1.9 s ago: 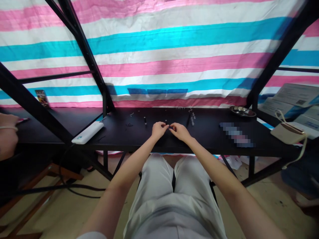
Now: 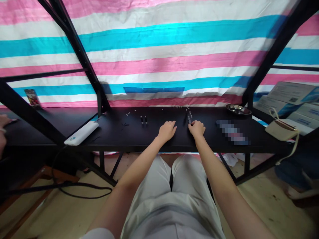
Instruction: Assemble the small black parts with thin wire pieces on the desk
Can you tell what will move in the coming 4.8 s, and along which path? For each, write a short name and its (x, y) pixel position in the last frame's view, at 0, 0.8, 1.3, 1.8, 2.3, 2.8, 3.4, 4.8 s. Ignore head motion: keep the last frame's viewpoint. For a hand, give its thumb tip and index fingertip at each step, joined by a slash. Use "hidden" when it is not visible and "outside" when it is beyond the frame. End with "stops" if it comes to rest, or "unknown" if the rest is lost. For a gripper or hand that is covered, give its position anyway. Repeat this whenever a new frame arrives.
left hand: (177, 127)/(176, 122) (178, 122)/(178, 121) (164, 122)/(164, 121) (169, 124)/(169, 123) (169, 124)/(169, 123) (170, 125)/(171, 124) (171, 126)/(172, 124) (175, 126)/(173, 127)
right hand: (190, 125)/(191, 124) (189, 123)/(191, 123) (188, 124)/(189, 125) (179, 125)/(179, 126) (178, 126)/(179, 126) (179, 126)/(179, 127) (179, 126)/(180, 126) (175, 127)/(175, 128)

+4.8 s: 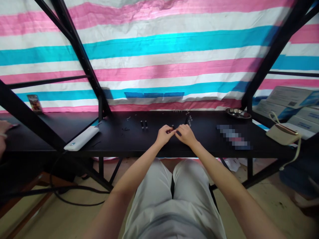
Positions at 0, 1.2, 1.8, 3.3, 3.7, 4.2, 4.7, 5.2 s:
small black cylindrical part: (174, 128) (151, 124) stops
left hand: (176, 130)/(174, 132) (153, 126)/(151, 127) (154, 127)/(150, 128) (171, 127)/(171, 126) (172, 127)/(172, 127) (172, 127)/(173, 126) (173, 130)/(177, 123) (175, 130)/(174, 119)
right hand: (175, 132)/(176, 133) (177, 130)/(177, 131) (196, 123)/(195, 122) (190, 126)/(190, 125) (182, 126)/(182, 127) (182, 126)/(181, 127) (181, 127)/(181, 128) (179, 127)/(179, 128)

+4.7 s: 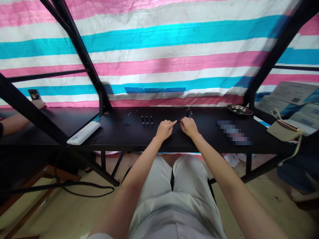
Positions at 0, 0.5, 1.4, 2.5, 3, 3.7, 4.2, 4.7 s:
small black cylindrical part: (178, 121) (178, 121) (172, 124) (155, 120) stops
left hand: (173, 125)/(177, 119) (175, 126)/(174, 115) (172, 123)/(170, 125) (156, 122)/(154, 122) (157, 122)/(155, 123) (174, 126)/(172, 128) (187, 122)/(188, 113) (183, 120)/(183, 120)
right hand: (181, 123)/(181, 123) (179, 123)/(179, 124) (174, 126)/(176, 126) (177, 126)/(177, 127) (190, 119)/(189, 121) (189, 121)/(192, 121) stops

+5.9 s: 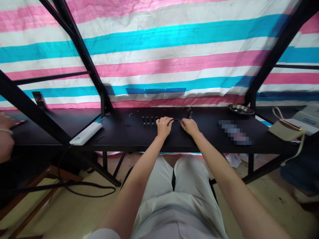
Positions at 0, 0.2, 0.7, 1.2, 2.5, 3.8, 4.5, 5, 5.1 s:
small black cylindrical part: (179, 120) (178, 121) (178, 122) (178, 123) (162, 120) stops
small black cylindrical part: hidden hidden hidden hidden (190, 115) (189, 115) (175, 123) stops
left hand: (172, 121)/(173, 120) (173, 121)/(174, 120) (176, 124)/(176, 122) (176, 124)/(176, 122) (163, 123)/(162, 124) (176, 127)/(173, 131) (173, 125)/(175, 122) (169, 121)/(170, 118) (169, 121)/(171, 118)
right hand: (181, 123)/(182, 123) (181, 123)/(181, 124) (180, 124)/(180, 125) (179, 125)/(180, 125) (177, 126)/(176, 125) (186, 118)/(189, 117) (175, 127)/(175, 127) (177, 123)/(176, 123) (177, 124)/(176, 123)

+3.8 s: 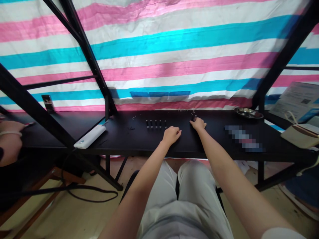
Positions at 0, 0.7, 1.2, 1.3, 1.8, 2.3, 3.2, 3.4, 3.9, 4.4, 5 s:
small black cylindrical part: (194, 118) (180, 127) (180, 124) (180, 124) (181, 125) (182, 126) (178, 126) (178, 125) (170, 124) stops
left hand: (180, 131)/(178, 135) (178, 129)/(179, 125) (174, 124)/(175, 122) (174, 125)/(175, 122) (176, 126)/(177, 123) (177, 128)/(178, 126) (170, 123)/(171, 121) (165, 122)/(166, 121) (163, 123)/(164, 121) (179, 133)/(182, 129) (184, 137)/(186, 131)
right hand: (191, 121)/(194, 121) (179, 131)/(179, 131) (182, 127)/(181, 127) (182, 128)/(181, 127) (183, 127)/(181, 127) (186, 126)/(184, 125) (180, 129)/(180, 129) (177, 129)/(178, 129) (170, 127)/(170, 126) (181, 127)/(183, 124) (193, 128)/(196, 124)

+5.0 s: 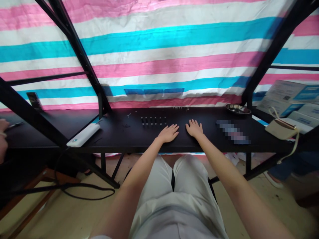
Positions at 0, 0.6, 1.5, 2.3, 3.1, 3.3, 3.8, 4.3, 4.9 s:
small black cylindrical part: (165, 120) (165, 120) (165, 120) (166, 122) (166, 122) (167, 124) (170, 123) (174, 121) (174, 119)
left hand: (179, 133)/(180, 127) (179, 133)/(180, 128) (179, 133)/(180, 127) (160, 121)/(163, 122) (162, 121)/(165, 123) (168, 122)/(164, 118) (167, 121)/(167, 121) stops
right hand: (187, 124)/(190, 120) (187, 124)/(190, 121) (187, 124)/(190, 121) (166, 125)/(168, 122) (165, 124)/(166, 123) (168, 127)/(168, 126) (173, 122)/(172, 121) (177, 119)/(177, 125) (180, 117)/(178, 122)

